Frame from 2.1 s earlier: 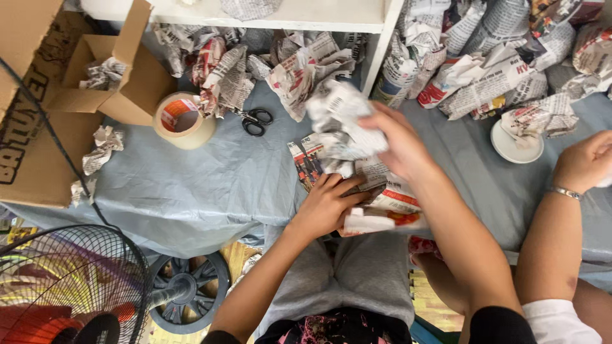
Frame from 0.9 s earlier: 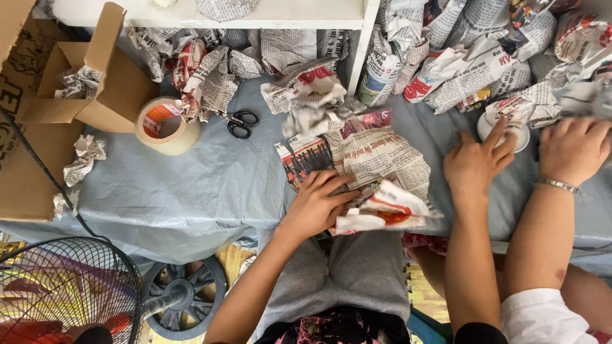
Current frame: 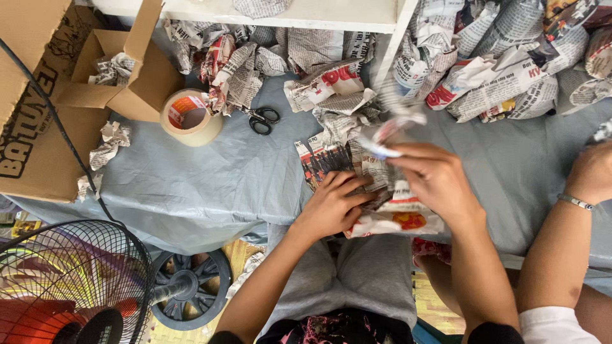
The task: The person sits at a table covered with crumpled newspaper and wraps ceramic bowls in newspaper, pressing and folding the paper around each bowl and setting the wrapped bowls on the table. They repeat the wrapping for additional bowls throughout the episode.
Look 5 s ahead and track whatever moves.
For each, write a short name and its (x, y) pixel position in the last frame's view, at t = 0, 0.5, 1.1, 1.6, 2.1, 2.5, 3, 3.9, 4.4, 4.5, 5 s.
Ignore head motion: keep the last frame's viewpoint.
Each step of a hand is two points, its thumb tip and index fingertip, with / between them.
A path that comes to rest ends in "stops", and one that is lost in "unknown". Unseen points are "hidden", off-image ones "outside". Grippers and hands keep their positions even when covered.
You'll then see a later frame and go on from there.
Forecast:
small blue-and-white ceramic bowl: (379, 145) (333, 85) (358, 107) (394, 172) (378, 182) (382, 182) (382, 182) hidden hidden hidden hidden
newspaper sheet with colourful photos: (368, 180) (367, 174) (374, 175) (369, 170) (370, 167) (365, 171) (383, 178) (384, 163) (374, 155) (372, 154) (373, 146)
crumpled newspaper with red headline: (323, 84) (308, 62) stops
small crumpled newspaper scrap with red marks: (397, 117) (346, 59) stops
left hand: (357, 208)/(375, 196) (361, 209)/(376, 195) (355, 211)/(379, 195) (355, 205)/(368, 191) (355, 211)/(360, 206) (342, 244)/(344, 236) (347, 240)/(354, 232) (374, 215)/(382, 202) (387, 207)/(383, 200) (386, 201)/(380, 199) (377, 189)/(372, 172)
right hand: (404, 167)/(392, 157) (345, 95)/(331, 89) (375, 101)/(376, 70) (416, 155)/(415, 137) (387, 208)/(391, 211) (394, 226)/(397, 205) (421, 239)/(413, 219) (407, 209)/(404, 196) (399, 188)/(396, 177) (394, 183)/(393, 173) (390, 197)/(389, 180)

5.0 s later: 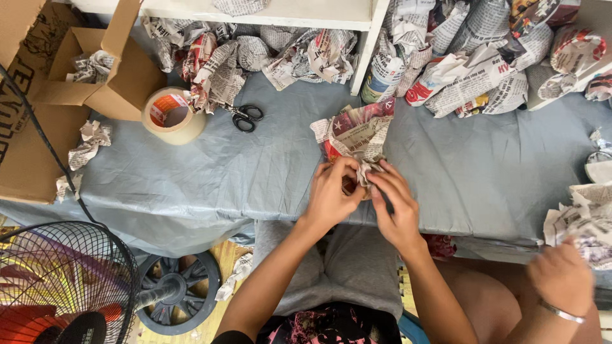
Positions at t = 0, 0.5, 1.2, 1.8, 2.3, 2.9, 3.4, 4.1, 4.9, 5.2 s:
newspaper sheet with colourful photos: (357, 143) (363, 142) (339, 152) (330, 179) (335, 197) (340, 192) (355, 175) (373, 146) (453, 62) (448, 64)
left hand: (361, 185)/(356, 168) (348, 178)/(341, 154) (328, 170)/(331, 159) (281, 155)/(336, 154) (333, 187)/(334, 172) (323, 157)/(343, 169) (344, 136)/(345, 156) (357, 107)/(353, 132) (371, 123)/(377, 127) (380, 136)/(379, 135)
right hand: (375, 192)/(373, 176) (363, 194)/(359, 170) (350, 206)/(335, 192) (342, 215)/(330, 205) (346, 220)/(339, 211) (348, 208)/(345, 194) (353, 190)/(360, 176) (376, 158)/(378, 139) (470, 79)/(461, 82) (465, 80)/(452, 90)

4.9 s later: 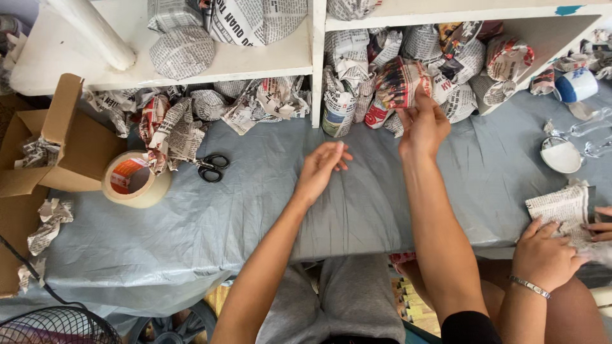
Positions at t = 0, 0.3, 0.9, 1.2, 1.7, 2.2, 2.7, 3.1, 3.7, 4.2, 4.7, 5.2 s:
crumpled black-and-white newspaper sheet: hidden hidden hidden hidden (286, 98) (313, 140) (321, 168) (322, 180) (317, 210) (326, 212) (325, 216) (320, 216)
left hand: (340, 147)/(347, 148) (351, 157)/(351, 155) (350, 153)/(351, 152) (310, 135)/(300, 122) (288, 118)/(274, 112) (303, 169)/(303, 154) (313, 164)/(301, 124) (345, 241)/(304, 174) (279, 213)/(273, 193) (280, 223)/(286, 202) (295, 201)/(294, 205) (293, 203)/(294, 201)
right hand: (424, 91)/(417, 94) (420, 92)/(410, 102) (432, 114)/(403, 118) (381, 131)/(359, 142) (323, 160)/(328, 156) (329, 168)/(331, 136) (337, 178)/(337, 179) (342, 230)/(333, 215) (358, 214)/(362, 203) (357, 207)/(375, 188) (346, 192)/(348, 190) (349, 194)/(350, 190)

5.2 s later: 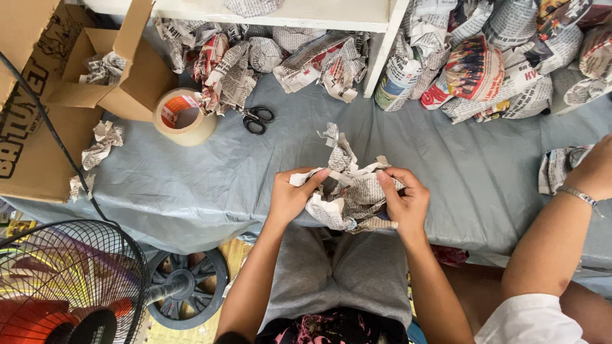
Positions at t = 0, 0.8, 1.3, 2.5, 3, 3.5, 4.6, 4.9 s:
crumpled black-and-white newspaper sheet: (349, 191) (346, 198) (337, 202) stops
left hand: (325, 173)/(325, 172) (329, 177)/(328, 171) (327, 181)/(327, 174) (327, 193)/(329, 180) stops
right hand: (382, 175)/(383, 172) (353, 188)/(355, 179) (335, 192)/(343, 181) (346, 189)/(346, 184) (342, 195)/(350, 189) (342, 196)/(349, 185) (348, 189)/(350, 184) (350, 189)/(351, 184)

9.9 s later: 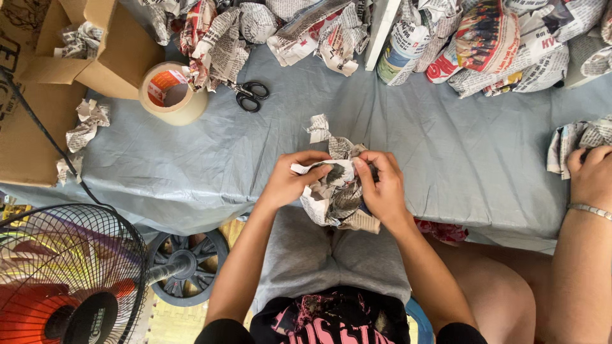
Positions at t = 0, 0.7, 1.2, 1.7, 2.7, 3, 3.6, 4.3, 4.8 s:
crumpled black-and-white newspaper sheet: (337, 185) (330, 164) (330, 162) (327, 156) (330, 166) (330, 166) (330, 166) (334, 157) (332, 157)
left hand: (328, 169)/(330, 158) (348, 194)/(340, 175) (343, 176)/(341, 146) (346, 155)/(332, 168) (349, 158)/(343, 172) (349, 158)/(342, 171) (348, 159)/(343, 171) (346, 164)/(340, 170) (363, 181)/(349, 171)
right hand: (356, 162)/(360, 159) (363, 155)/(361, 159) (367, 153)/(363, 157) (367, 155)/(362, 156) (360, 161)/(359, 160) (362, 161)/(360, 160) (364, 160)/(361, 159) (357, 170)/(361, 166) (364, 166)/(365, 163)

